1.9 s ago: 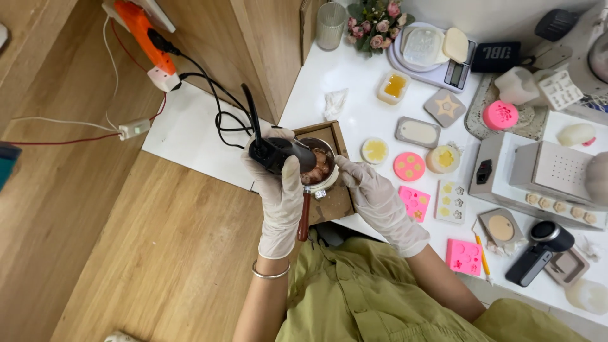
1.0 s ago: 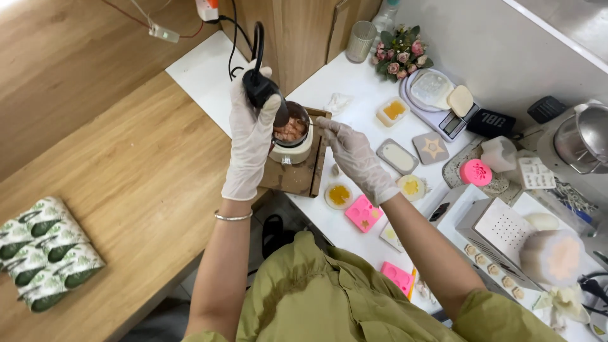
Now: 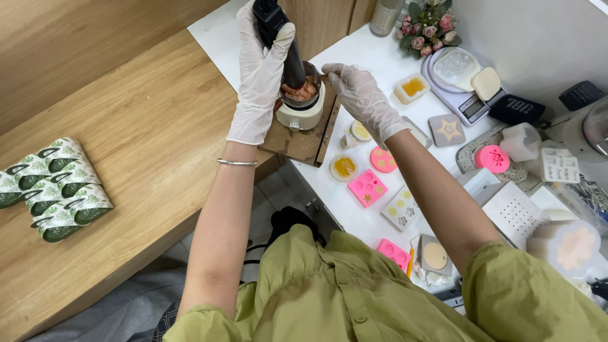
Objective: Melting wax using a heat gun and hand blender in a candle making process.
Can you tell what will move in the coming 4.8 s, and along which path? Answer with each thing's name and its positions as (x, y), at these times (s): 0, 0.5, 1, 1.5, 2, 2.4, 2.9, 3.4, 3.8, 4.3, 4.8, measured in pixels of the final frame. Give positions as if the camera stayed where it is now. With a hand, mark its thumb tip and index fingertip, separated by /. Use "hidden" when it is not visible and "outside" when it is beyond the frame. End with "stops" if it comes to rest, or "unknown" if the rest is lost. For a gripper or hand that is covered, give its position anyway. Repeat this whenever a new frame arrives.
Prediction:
gold stirring spoon: (321, 76) (320, 80) (317, 79) (317, 79) (311, 81) (311, 84) (312, 82) (313, 89) (312, 85) (313, 83) (307, 90)
left hand: (292, 32)/outside (295, 33)/outside (292, 33)/outside (291, 32)/outside (290, 27)/outside (285, 30)/(261, 1) (281, 30)/outside stops
right hand: (333, 74)/(326, 68) (331, 78)/(328, 76) (327, 75)/(324, 76) (327, 73)/(323, 72) (319, 76)/(316, 73) (319, 77)/(315, 75) (322, 74)/(316, 73) (318, 86)/(317, 86) (319, 83)/(314, 82) (321, 80)/(315, 80) (316, 84)/(311, 86)

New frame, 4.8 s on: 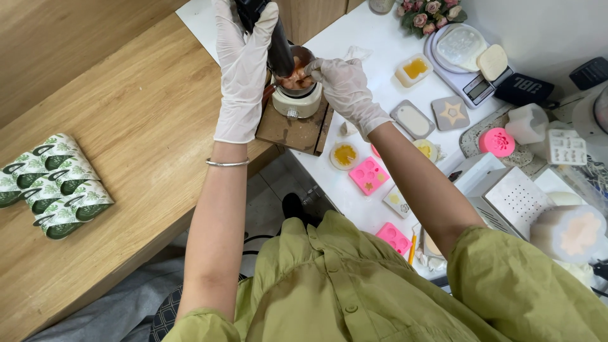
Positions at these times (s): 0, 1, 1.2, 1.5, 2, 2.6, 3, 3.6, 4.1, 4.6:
black heat gun: (269, 28) (268, 28) (267, 28) (265, 29) (264, 29) (265, 30) (267, 23) (282, 20) stops
gold stirring spoon: (305, 77) (303, 73) (301, 73) (299, 78) (301, 69) (305, 70) (306, 73) (314, 76) (324, 65) (322, 73)
left hand: (276, 13)/outside (272, 13)/outside (271, 15)/outside (270, 14)/outside (270, 16)/outside (271, 14)/outside (279, 12)/outside (292, 12)/outside stops
right hand: (315, 71)/(310, 73) (313, 68)/(308, 69) (315, 68)/(307, 69) (313, 73)/(307, 73) (314, 66)/(307, 67) (319, 67)/(311, 67) (317, 73)/(309, 72) (324, 77)/(318, 75) (333, 64)/(325, 63) (332, 70)/(325, 70)

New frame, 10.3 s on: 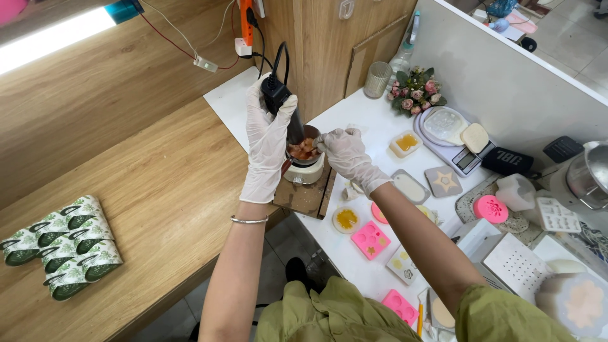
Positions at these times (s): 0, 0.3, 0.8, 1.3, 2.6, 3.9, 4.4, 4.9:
right hand: (321, 144)/(318, 144) (320, 142)/(316, 141) (316, 144)/(312, 142) (323, 130)/(322, 136) (320, 142)/(316, 142) stops

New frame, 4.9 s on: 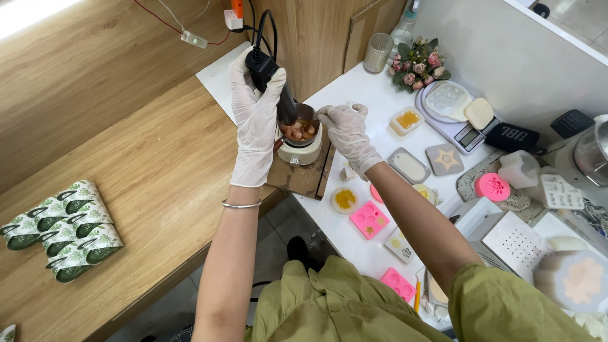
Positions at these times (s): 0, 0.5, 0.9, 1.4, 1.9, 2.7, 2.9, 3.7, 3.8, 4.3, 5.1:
right hand: (322, 117)/(320, 117) (319, 111)/(316, 113) (321, 111)/(318, 116) (325, 110)/(319, 117) (330, 111)/(322, 116) (340, 108)/(335, 109) (331, 105)/(326, 107) (330, 114)/(322, 118) (331, 114)/(324, 116) (332, 101)/(327, 103) (330, 116)/(322, 118)

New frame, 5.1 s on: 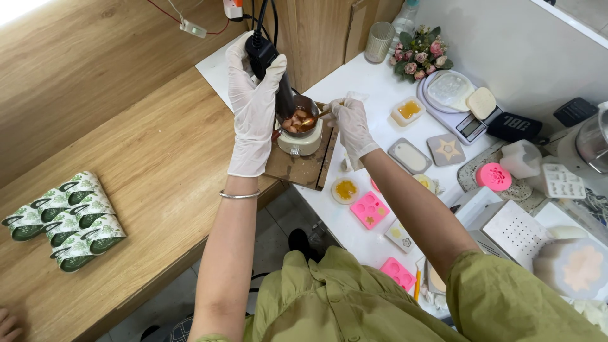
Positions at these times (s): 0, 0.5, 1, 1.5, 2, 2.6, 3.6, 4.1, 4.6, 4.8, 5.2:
gold stirring spoon: (318, 116) (318, 103) (314, 118) (313, 118) (313, 101) (312, 119) (315, 117) (317, 113) (318, 105) (317, 113) (318, 99)
right hand: (334, 107)/(326, 109) (331, 95)/(328, 95) (330, 106)/(323, 111) (334, 109)/(326, 110) (326, 97)/(321, 97) (328, 106)/(320, 111) (335, 102)/(327, 106) (327, 102)/(320, 108) (324, 94)/(319, 97) (326, 103)/(319, 110) (329, 91)/(324, 94)

